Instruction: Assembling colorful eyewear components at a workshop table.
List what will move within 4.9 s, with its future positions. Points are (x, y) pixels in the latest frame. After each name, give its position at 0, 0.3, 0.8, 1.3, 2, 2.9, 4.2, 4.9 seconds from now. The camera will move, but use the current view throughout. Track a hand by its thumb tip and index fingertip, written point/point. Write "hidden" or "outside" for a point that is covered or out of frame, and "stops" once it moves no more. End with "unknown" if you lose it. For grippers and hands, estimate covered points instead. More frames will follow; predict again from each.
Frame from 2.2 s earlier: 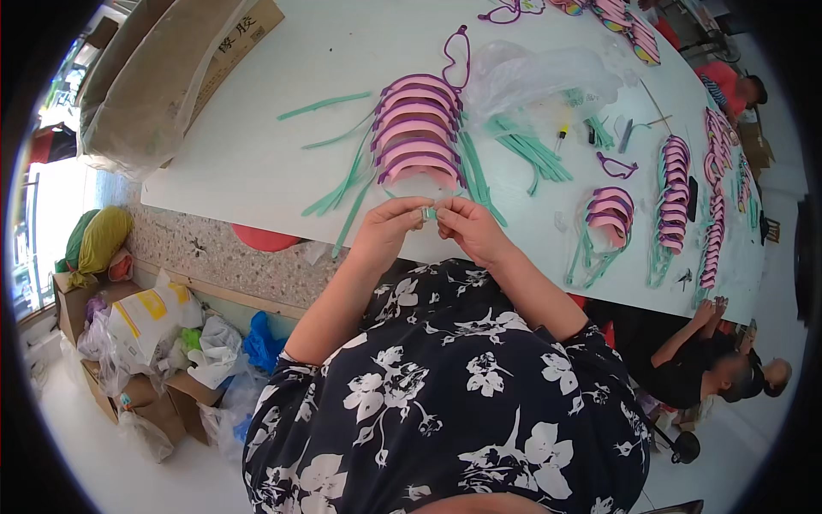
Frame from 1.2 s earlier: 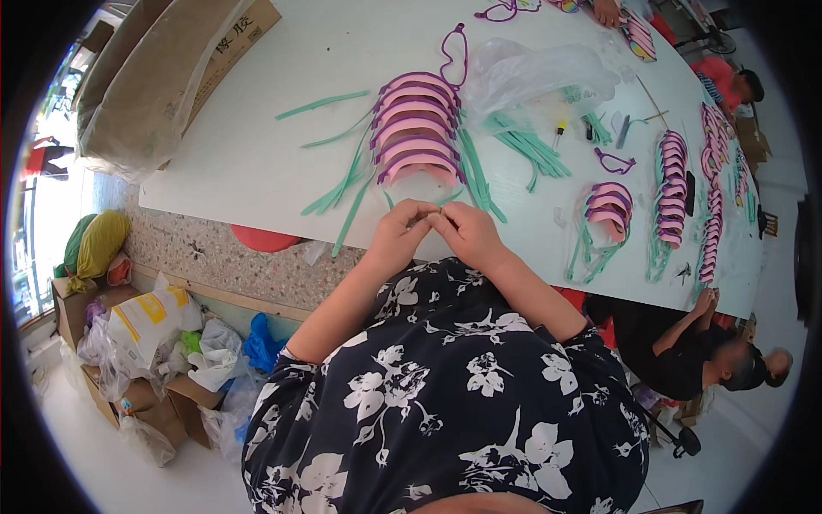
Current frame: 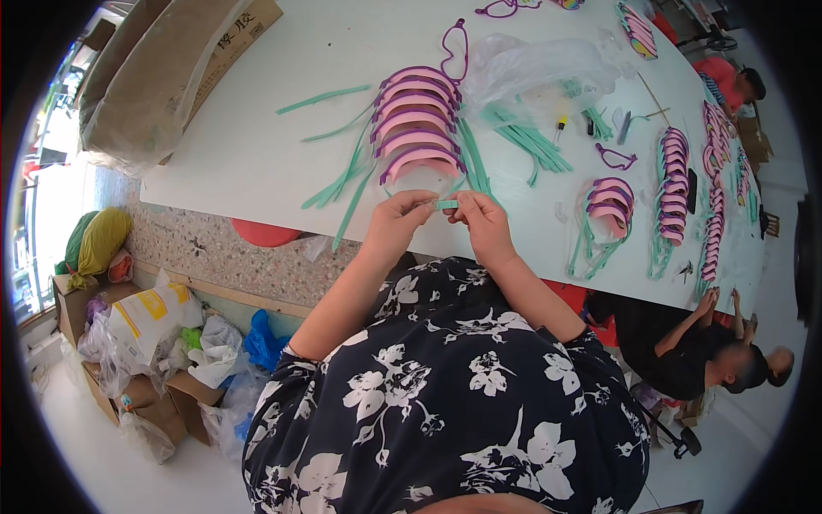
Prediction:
right hand: (462, 198)/(450, 203) (463, 197)/(449, 201) (461, 200)/(454, 206) (452, 212)/(452, 220) (503, 107)/(502, 103) (480, 185)/(475, 171) (468, 198)/(470, 189) (459, 209)/(463, 196)

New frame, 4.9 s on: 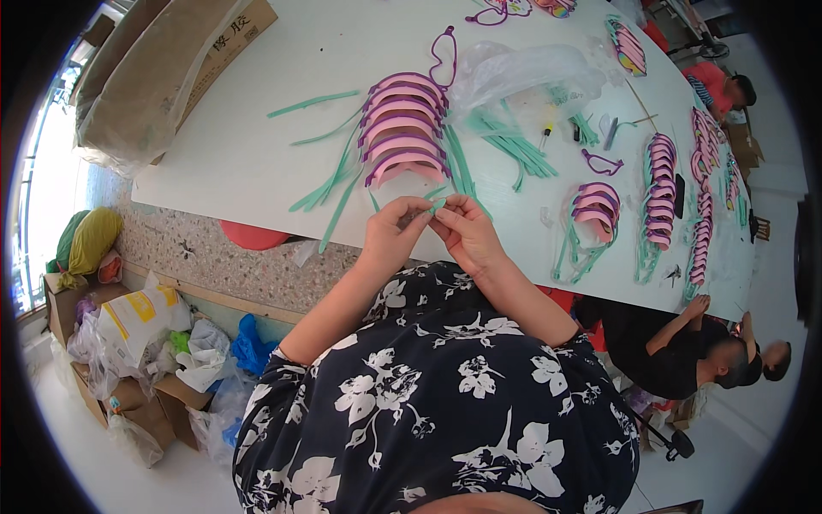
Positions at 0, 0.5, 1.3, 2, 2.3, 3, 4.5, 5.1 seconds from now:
pink and purple goggles with green strap: (408, 163) (409, 164) (405, 174) (404, 186) (404, 194) (411, 208) (440, 197) (509, 184)
left hand: (428, 216)/(429, 206) (430, 221)/(431, 211) (436, 231)/(435, 214) (433, 223)/(428, 209) (425, 219)/(423, 201) (419, 220)/(411, 211) (464, 284)/(467, 260) (452, 263)/(463, 238)
right hand: (444, 212)/(448, 200) (449, 213)/(452, 202) (443, 209)/(445, 230) (441, 203)/(443, 221) (425, 222)/(422, 207) (428, 212)/(425, 223) (457, 193)/(454, 199) (532, 201)/(524, 195)

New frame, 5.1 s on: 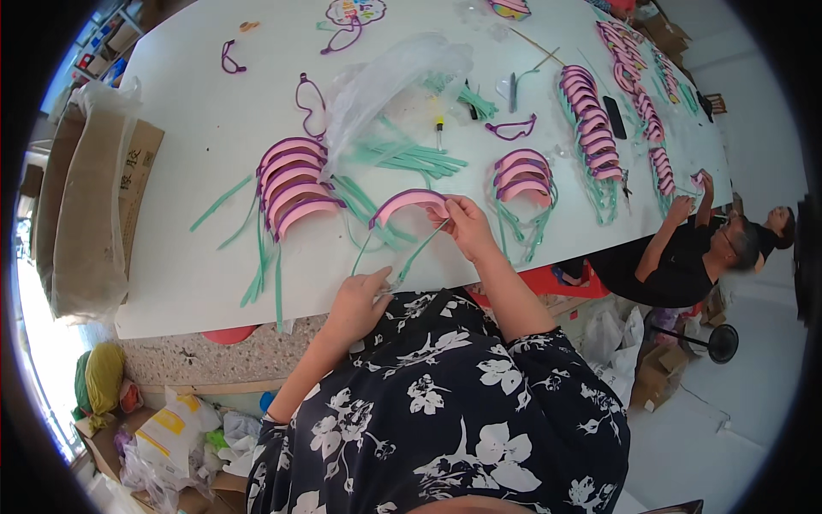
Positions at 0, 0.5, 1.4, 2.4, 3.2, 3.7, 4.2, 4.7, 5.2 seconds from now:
pink and purple goggles with green strap: (411, 204) (530, 212) (527, 196) stops
small clear plastic buckle: hidden hidden hidden hidden (562, 151) (343, 238) (318, 244) (316, 250) (315, 260)
left hand: (392, 299)/(392, 272) (488, 302)/(506, 286) (277, 318)/(267, 319) (295, 291)/(292, 278) (298, 287)/(292, 279) (315, 289)/(312, 277) (311, 271)/(313, 261) (307, 264)/(312, 262) (314, 266)/(318, 269)
right hand: (451, 203)/(442, 200) (559, 218)/(551, 216) (567, 185)/(574, 180) (539, 139)/(539, 134) (557, 151)/(560, 153) (354, 231)/(345, 233) (321, 237)/(312, 240) (317, 237)/(317, 243) (316, 255)/(319, 253)

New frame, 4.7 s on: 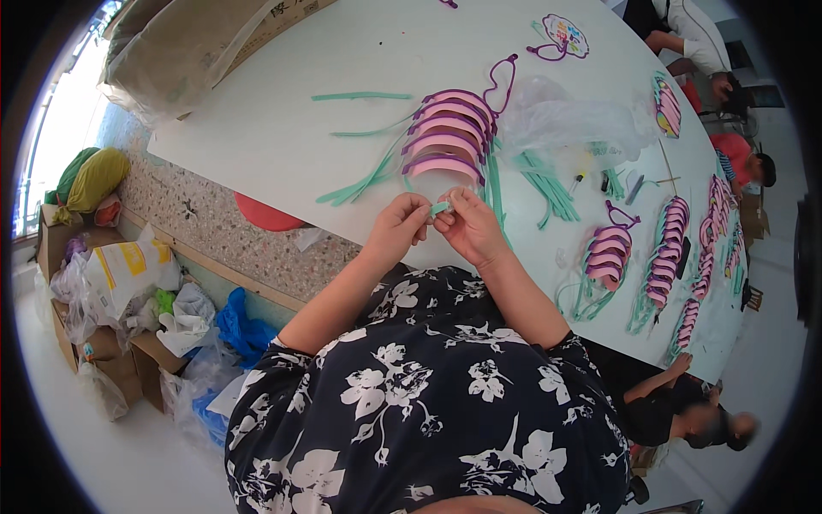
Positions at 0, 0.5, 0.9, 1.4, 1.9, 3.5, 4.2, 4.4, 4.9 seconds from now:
small clear plastic buckle: (444, 203) (433, 211) (429, 214) hidden hidden hidden hidden hidden hidden
left hand: (425, 209)/(429, 211) (430, 215)/(429, 220) (427, 225)/(427, 229) (421, 219)/(420, 233) (420, 212)/(412, 225) (408, 220)/(407, 227) (375, 113)/(368, 108) (374, 115)/(370, 112) (372, 120)/(362, 115)
right hand: (456, 194)/(453, 199) (439, 207)/(440, 207) (438, 209)/(444, 208) (441, 205)/(443, 206) (442, 203)/(443, 204) (419, 232)/(421, 223) (422, 220)/(425, 214) stops

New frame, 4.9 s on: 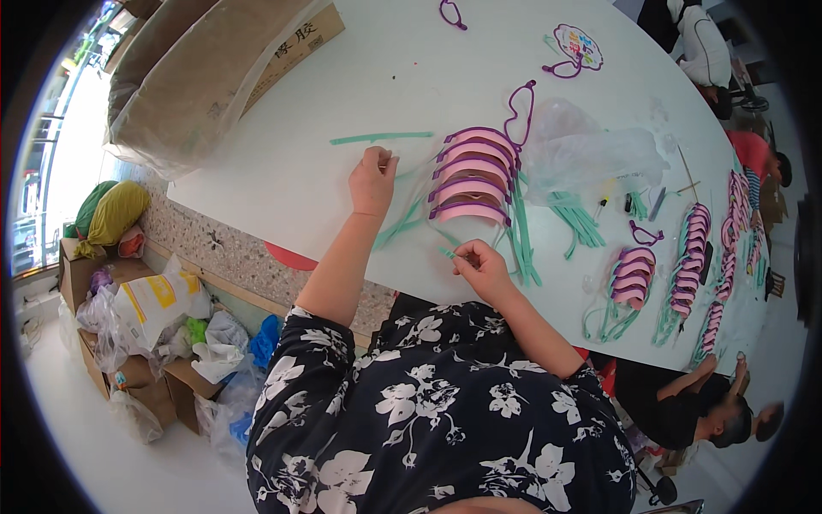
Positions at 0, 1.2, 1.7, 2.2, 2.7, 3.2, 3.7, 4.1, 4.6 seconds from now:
left hand: (395, 160)/(383, 157) (429, 239)/(438, 231) (441, 246)/(446, 244) (438, 241)/(442, 248) (442, 238)/(444, 242) (464, 255)/(462, 247) (460, 250)/(454, 251) (456, 247)/(454, 245) (447, 258)/(446, 244)
right hand: (456, 261)/(457, 256) (451, 256)/(456, 254) (452, 257)/(456, 246) (444, 261)/(451, 249) (451, 258)/(455, 243) (479, 243)/(471, 234) (475, 252)/(472, 243) (461, 257)/(466, 245) (459, 266)/(462, 255)

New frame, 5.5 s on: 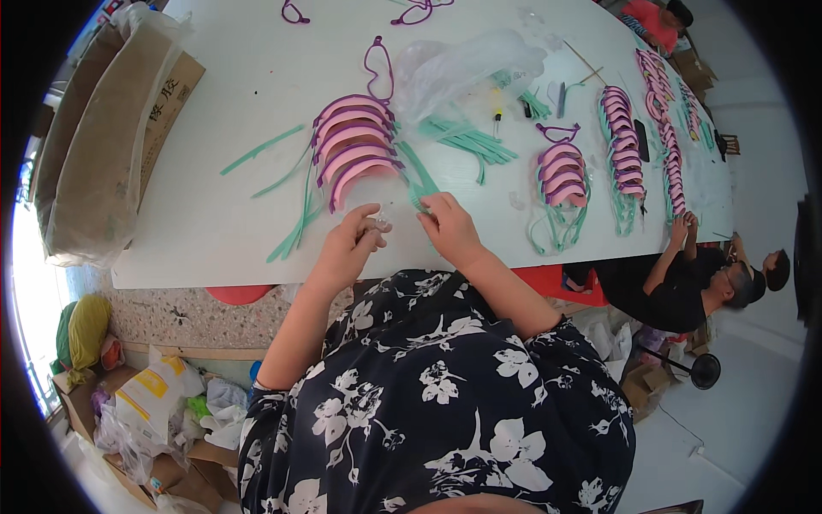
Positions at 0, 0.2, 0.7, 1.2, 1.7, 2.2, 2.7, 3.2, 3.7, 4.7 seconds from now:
left hand: (377, 231)/(379, 221) (377, 224)/(378, 219) (384, 216)/(386, 207) (381, 216)/(388, 202) (386, 221)/(386, 208) (389, 222)/(389, 211) (381, 220)/(382, 212) (382, 219)/(382, 211) (376, 217)/(380, 209) (383, 226)/(381, 220)
right hand: (424, 218)/(426, 203) (426, 213)/(421, 194) (415, 210)/(406, 199) (402, 214)/(397, 212) (396, 214)/(403, 214) (404, 214)/(409, 225) (415, 197)/(403, 209) (407, 203)/(411, 208) (406, 204)/(405, 206) (445, 143)/(447, 141)

